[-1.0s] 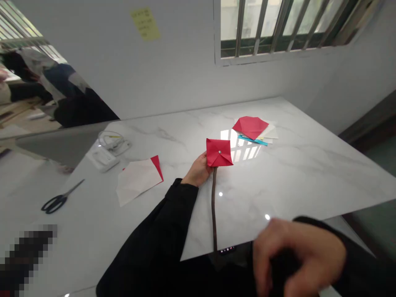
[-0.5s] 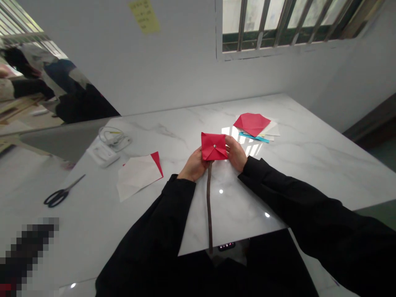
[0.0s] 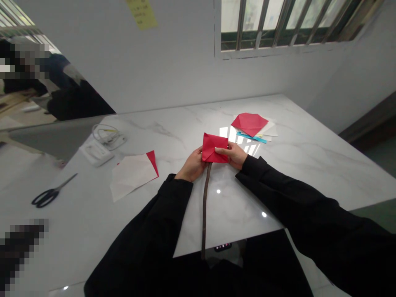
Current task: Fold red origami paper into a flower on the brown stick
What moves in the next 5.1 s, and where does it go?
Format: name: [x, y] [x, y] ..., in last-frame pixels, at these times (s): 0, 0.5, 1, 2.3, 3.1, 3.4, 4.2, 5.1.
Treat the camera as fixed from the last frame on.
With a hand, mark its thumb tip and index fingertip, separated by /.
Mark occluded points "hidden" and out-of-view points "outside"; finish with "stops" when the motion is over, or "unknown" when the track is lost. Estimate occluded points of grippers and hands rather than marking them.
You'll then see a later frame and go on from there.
brown wooden stick: [204, 208] [204, 208] [216, 186] [208, 177] [208, 177] [208, 177] [208, 177] [211, 179]
red origami paper: [215, 148] [215, 148] [225, 136] [216, 127] [218, 127] [218, 127] [216, 127] [221, 130]
small white-headed pin: [214, 147] [215, 147] [225, 134] [217, 127] [219, 127] [220, 128] [218, 127] [222, 130]
left hand: [216, 151]/[215, 148] [214, 150]/[214, 146] [220, 157]/[223, 153] [213, 152]/[215, 146] [213, 152]/[212, 148] [214, 152]/[212, 148] [214, 152]/[212, 147] [217, 155]/[217, 148]
right hand: [215, 149]/[214, 144] [216, 145]/[214, 144] [227, 133]/[231, 131] [233, 127]/[228, 133] [235, 125]/[230, 133] [234, 126]/[227, 135] [229, 131]/[226, 129] [224, 137]/[226, 136]

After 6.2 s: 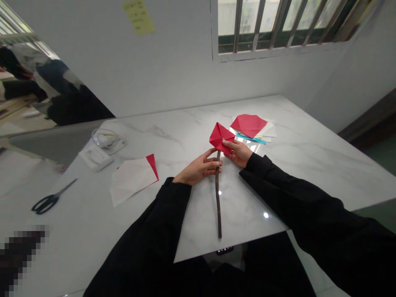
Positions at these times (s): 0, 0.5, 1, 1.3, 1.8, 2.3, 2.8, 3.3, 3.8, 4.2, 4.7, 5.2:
brown wooden stick: [217, 191] [219, 201] [218, 201] [214, 204] [216, 206] [218, 207] [197, 204] stops
red origami paper: [222, 139] [219, 144] [218, 145] [220, 147] [218, 147] [221, 145] [218, 148] [215, 152] stops
small white-headed pin: [222, 138] [219, 144] [218, 146] hidden hidden hidden [218, 148] [215, 151] stops
left hand: [221, 164]/[222, 149] [216, 152]/[218, 148] [218, 152]/[218, 149] [219, 153]/[218, 147] [217, 154]/[217, 145] [217, 154]/[216, 147] [207, 150]/[205, 149] [216, 150]/[211, 151] [216, 152]/[211, 151] [214, 152]/[210, 151] [215, 149]/[210, 151] [216, 153]/[212, 149]
right hand: [220, 142]/[222, 141] [216, 147]/[217, 145] [216, 147]/[217, 145] [216, 143]/[217, 144] [217, 145]/[217, 145] [217, 144]/[219, 143] [216, 148]/[217, 145] [216, 151]/[214, 147] [215, 151]/[215, 145] [214, 150]/[221, 135] stops

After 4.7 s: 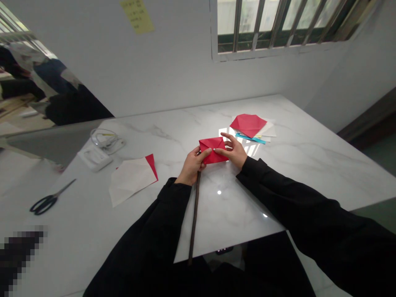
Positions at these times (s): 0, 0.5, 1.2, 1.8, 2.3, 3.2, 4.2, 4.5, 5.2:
small white-headed pin: [213, 149] [214, 149] [213, 151] [214, 152] [213, 153] [231, 140] hidden hidden hidden
left hand: [214, 149]/[209, 151] [216, 153]/[211, 149] [215, 154]/[210, 150] [215, 153]/[210, 150] [214, 155]/[210, 150] [213, 154]/[206, 153] [214, 149]/[208, 149] [212, 150]/[206, 149] [215, 154]/[193, 139]
right hand: [214, 150]/[219, 134] [214, 150]/[219, 135] [213, 151]/[222, 130] [213, 154]/[214, 150] [214, 154]/[214, 152] [232, 140]/[232, 141] [215, 151]/[220, 132] [218, 146]/[219, 137] [217, 148]/[220, 140]

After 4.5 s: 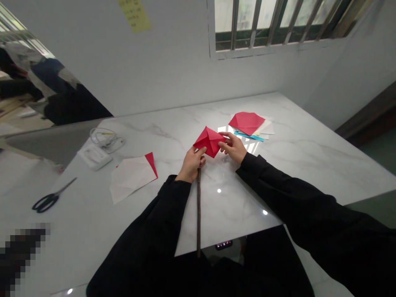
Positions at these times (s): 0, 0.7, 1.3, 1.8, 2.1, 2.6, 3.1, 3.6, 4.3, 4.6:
red origami paper: [210, 142] [207, 149] [208, 149] [206, 150] [208, 144] [206, 138] stops
left hand: [210, 147]/[204, 146] [213, 151]/[192, 137] [205, 150]/[198, 141] [201, 144]/[198, 140] [207, 149]/[201, 141] [201, 145]/[200, 147] [210, 147]/[204, 147] stops
right hand: [217, 143]/[218, 135] [215, 146]/[218, 138] [217, 149]/[218, 138] [212, 160]/[215, 130] [220, 144]/[216, 134] [215, 141]/[217, 143] stops

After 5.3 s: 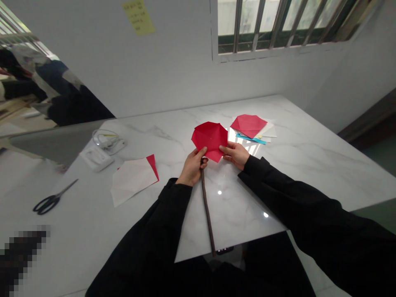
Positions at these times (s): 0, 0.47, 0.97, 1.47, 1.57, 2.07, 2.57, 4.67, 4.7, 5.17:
brown wooden stick: [206, 204] [206, 203] [206, 203] [204, 206] [203, 206] [202, 208] [198, 210] [207, 202] [207, 202] [211, 198]
red origami paper: [210, 140] [209, 141] [211, 140] [208, 145] [208, 145] [210, 146] [211, 147] [138, 150] [132, 151] [126, 182]
left hand: [211, 147]/[205, 152] [208, 146]/[203, 151] [206, 145]/[202, 150] [209, 147]/[203, 152] [209, 147]/[202, 152] [207, 147]/[201, 152] [209, 147]/[205, 152] [190, 145]/[195, 140] [190, 146]/[195, 141] [202, 146]/[202, 144]
right hand: [217, 147]/[218, 146] [217, 145]/[220, 147] [221, 137]/[223, 147] [213, 150]/[218, 153] [213, 151]/[218, 153] [216, 147]/[220, 147] [218, 148]/[221, 150] [165, 146]/[159, 144] [158, 145]/[152, 143] [139, 185]/[132, 179]

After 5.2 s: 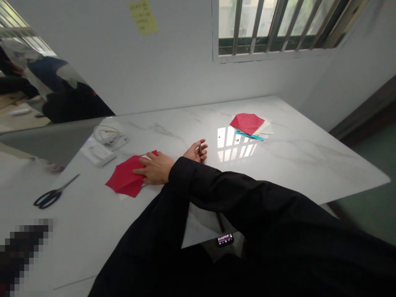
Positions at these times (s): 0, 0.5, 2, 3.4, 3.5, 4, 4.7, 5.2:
red origami paper: [247, 123] [247, 123] [242, 124] [218, 133] [217, 137] [218, 142] [217, 137] [216, 141]
left hand: [202, 142]/[203, 140] [204, 144]/[205, 140] [205, 146]/[206, 142] [204, 135]/[206, 140] [202, 133]/[206, 139] [210, 141]/[207, 145] [207, 138]/[206, 140] [212, 143]/[207, 141]
right hand: [142, 179]/[134, 173] [187, 149]/[184, 141] [247, 133]/[250, 127] [228, 130]/[227, 131] [227, 132]/[226, 133] [224, 136]/[223, 137] [226, 137]/[224, 135] [221, 141]/[224, 139]

